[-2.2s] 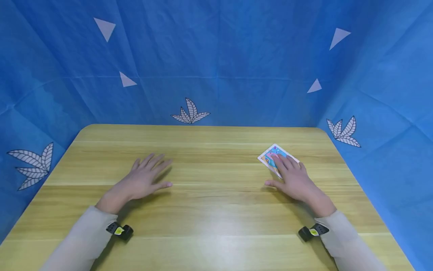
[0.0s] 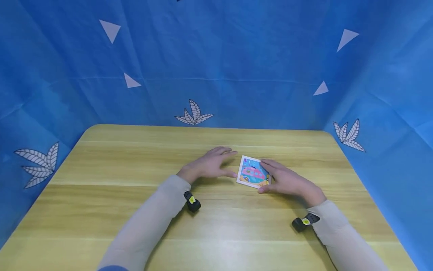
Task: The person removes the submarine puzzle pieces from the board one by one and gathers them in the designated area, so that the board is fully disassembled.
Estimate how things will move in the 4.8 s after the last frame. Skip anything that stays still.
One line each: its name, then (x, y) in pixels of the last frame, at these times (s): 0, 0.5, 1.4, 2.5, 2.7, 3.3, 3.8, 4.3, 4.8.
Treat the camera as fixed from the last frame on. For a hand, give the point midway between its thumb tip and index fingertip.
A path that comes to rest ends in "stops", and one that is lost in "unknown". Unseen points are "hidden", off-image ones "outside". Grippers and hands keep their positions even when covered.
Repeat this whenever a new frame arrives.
submarine puzzle board: (254, 172) (249, 174) (229, 175) (217, 179) stops
left hand: (239, 163) (243, 171) (224, 174) (216, 177) (220, 180) stops
right hand: (260, 175) (254, 175) (237, 175) (225, 171) stops

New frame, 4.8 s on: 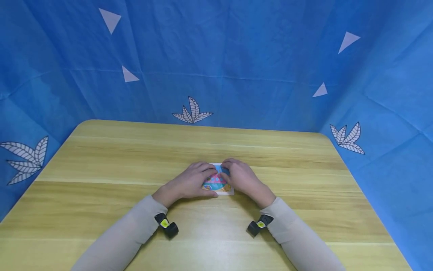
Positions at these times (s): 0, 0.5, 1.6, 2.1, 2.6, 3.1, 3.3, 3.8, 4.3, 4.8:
blue and pink corner puzzle piece: (226, 170) (226, 170) (226, 170) (226, 170) (227, 168) (228, 169) (228, 168) (228, 169) (229, 167) (239, 165)
right hand: (222, 169) (222, 170) (224, 168) (224, 168) (225, 167) (225, 167) (226, 166) (227, 164) (230, 160) (240, 157)

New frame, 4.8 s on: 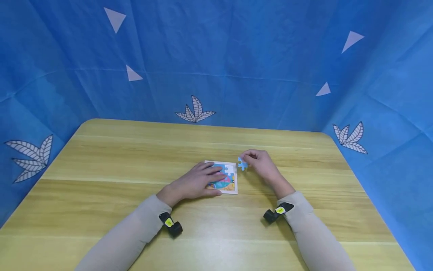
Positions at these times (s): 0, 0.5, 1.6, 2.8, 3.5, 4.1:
blue and pink corner puzzle piece: (242, 164) (257, 166) (277, 168) stops
right hand: (242, 156) (257, 157) (275, 161) (270, 158) (242, 163) (227, 167)

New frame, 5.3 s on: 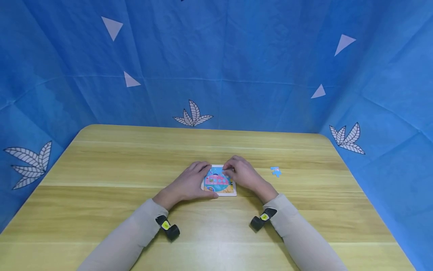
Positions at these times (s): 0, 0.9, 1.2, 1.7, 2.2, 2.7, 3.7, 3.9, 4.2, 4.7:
blue edge puzzle piece: (218, 171) (218, 169) (218, 170) (222, 165) (234, 163) (248, 163) (262, 169) stops
right hand: (225, 170) (223, 168) (224, 168) (228, 162) (239, 160) (254, 159) (267, 164) stops

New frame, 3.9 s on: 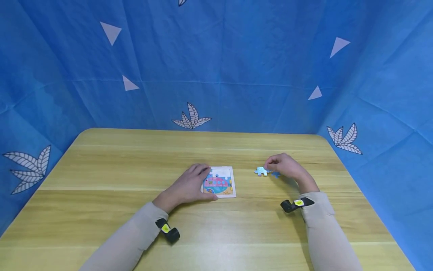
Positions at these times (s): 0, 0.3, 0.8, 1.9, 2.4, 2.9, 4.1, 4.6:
right hand: (266, 166) (266, 166) (265, 166) (237, 169) (223, 172) (213, 174) (212, 177) (211, 171)

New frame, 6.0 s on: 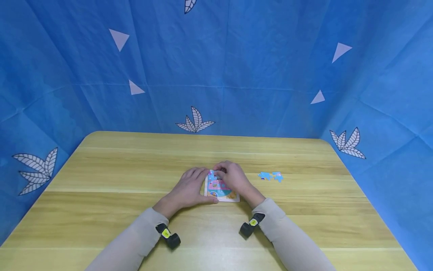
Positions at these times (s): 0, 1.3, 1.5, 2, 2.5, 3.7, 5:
blue patterned corner puzzle piece: (212, 175) (212, 174) (213, 174) (213, 174) (213, 174) (228, 171) (252, 172)
left hand: (215, 183) (216, 183) (216, 182) (213, 178) (213, 178) (211, 177) (224, 193)
right hand: (216, 171) (217, 170) (217, 170) (217, 171) (217, 171) (232, 165) (255, 167)

